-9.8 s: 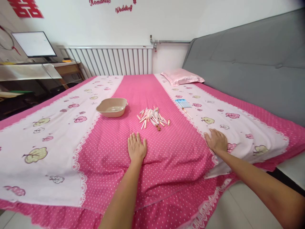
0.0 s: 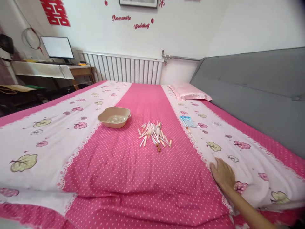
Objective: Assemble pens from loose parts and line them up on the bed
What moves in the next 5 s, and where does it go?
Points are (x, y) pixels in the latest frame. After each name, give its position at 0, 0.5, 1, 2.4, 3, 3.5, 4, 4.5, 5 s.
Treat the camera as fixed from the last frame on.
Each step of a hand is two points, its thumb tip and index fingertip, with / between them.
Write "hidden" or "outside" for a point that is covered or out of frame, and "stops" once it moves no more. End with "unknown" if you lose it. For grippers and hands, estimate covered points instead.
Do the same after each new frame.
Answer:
pile of pink and white pen parts: (153, 134) (153, 134) (153, 125) (152, 122) stops
white pen refill: hidden hidden hidden hidden (143, 130) (143, 127) (144, 124) (145, 124) (149, 124)
right hand: (211, 162)/(216, 158) (160, 149)/(167, 134) (154, 130)/(154, 123) (162, 125)/(159, 122) (160, 124)/(158, 122) (159, 121)/(160, 120) (159, 123)/(160, 119) (158, 123)/(159, 119) (158, 122)/(158, 120)

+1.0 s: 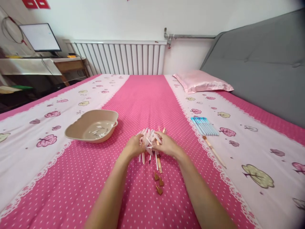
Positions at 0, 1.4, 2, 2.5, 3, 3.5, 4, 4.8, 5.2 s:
white pen refill: hidden hidden (135, 146) (135, 141) (136, 137) (139, 137) (144, 137) hidden hidden
left hand: (147, 150)/(146, 137) (129, 144)/(132, 143) (135, 146)/(133, 151) (129, 144)/(129, 149) (130, 143)/(130, 149) (134, 144)/(135, 146) (139, 144)/(140, 145) (139, 142)/(139, 141) (139, 142)/(139, 141)
right hand: (151, 148)/(152, 134) (165, 134)/(160, 129) (161, 135)/(159, 131) (160, 131)/(162, 127) (160, 133)/(162, 127) (159, 134)/(160, 127) (159, 133)/(158, 129) (161, 140)/(160, 134) (163, 142)/(159, 135)

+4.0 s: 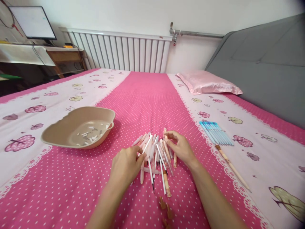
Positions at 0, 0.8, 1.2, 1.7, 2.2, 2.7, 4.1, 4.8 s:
pale pink pen barrel: hidden (167, 150) (168, 150) (170, 134) (155, 146) (140, 141) (153, 147) (155, 148)
white pen refill: hidden hidden hidden hidden hidden (161, 157) (180, 129) (176, 132)
left hand: (141, 154)/(141, 155) (141, 152)/(140, 148) (141, 152)/(140, 149) (149, 148)/(148, 144) (158, 151)/(157, 142) (143, 140)/(143, 140) (152, 150)/(155, 149) (156, 150)/(157, 150)
right hand: (165, 140)/(164, 134) (168, 149)/(165, 140) (170, 151)/(165, 142) (172, 133)/(175, 124) (159, 144)/(158, 137) (160, 148)/(161, 146) (185, 126)/(188, 120) (181, 129)/(188, 117)

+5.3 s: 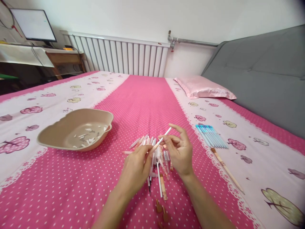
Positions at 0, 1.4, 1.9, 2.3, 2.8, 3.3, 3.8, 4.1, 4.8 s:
pale pink pen barrel: (153, 149) (143, 146) (145, 145) (147, 147) (150, 148) (152, 148) (154, 148) (156, 153) (156, 164)
white pen refill: (163, 136) (147, 137) (151, 138) (153, 141) hidden hidden hidden hidden hidden
peach pen cap with brown tip: hidden (160, 141) (162, 137) stops
left hand: (153, 153)/(156, 153) (145, 148)/(148, 143) (146, 149)/(149, 147) (146, 151)/(150, 149) (147, 152)/(151, 149) (149, 153)/(153, 149) (154, 154)/(158, 151) (158, 158)/(162, 155) (161, 160)/(163, 157)
right hand: (165, 137)/(169, 125) (161, 142)/(163, 139) (168, 137)/(168, 136) (170, 135)/(171, 131) (169, 136)/(170, 130) (168, 136)/(169, 129) (162, 141)/(162, 132) (160, 142)/(158, 134) (160, 144)/(157, 133)

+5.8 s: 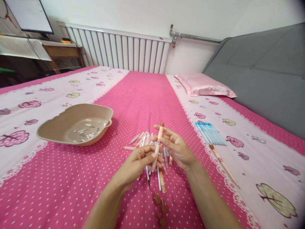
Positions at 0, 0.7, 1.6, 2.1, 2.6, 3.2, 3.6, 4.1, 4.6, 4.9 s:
pale pink pen barrel: (155, 157) (155, 158) (156, 162) (155, 154) (155, 161) (153, 153) (130, 143) (129, 147) (126, 148) (128, 150)
peach pen cap with brown tip: (161, 132) (160, 133) (161, 134) (158, 136) (160, 136) (156, 136) (132, 129) (131, 135) (129, 137) (130, 139)
left hand: (160, 154)/(164, 154) (160, 154)/(163, 153) (161, 156)/(167, 158) (165, 163)/(152, 158) (160, 152)/(165, 157) (163, 156)/(155, 156) (136, 142)/(134, 145) (131, 147)/(130, 151) (128, 147)/(127, 154) (131, 148)/(128, 155)
right hand: (160, 139)/(155, 126) (162, 137)/(155, 127) (159, 146)/(153, 132) (156, 149)/(150, 136) (158, 147)/(152, 132) (154, 146)/(149, 133) (178, 139)/(175, 137) (171, 143)/(175, 148) (164, 192)/(160, 181) (160, 198)/(158, 198)

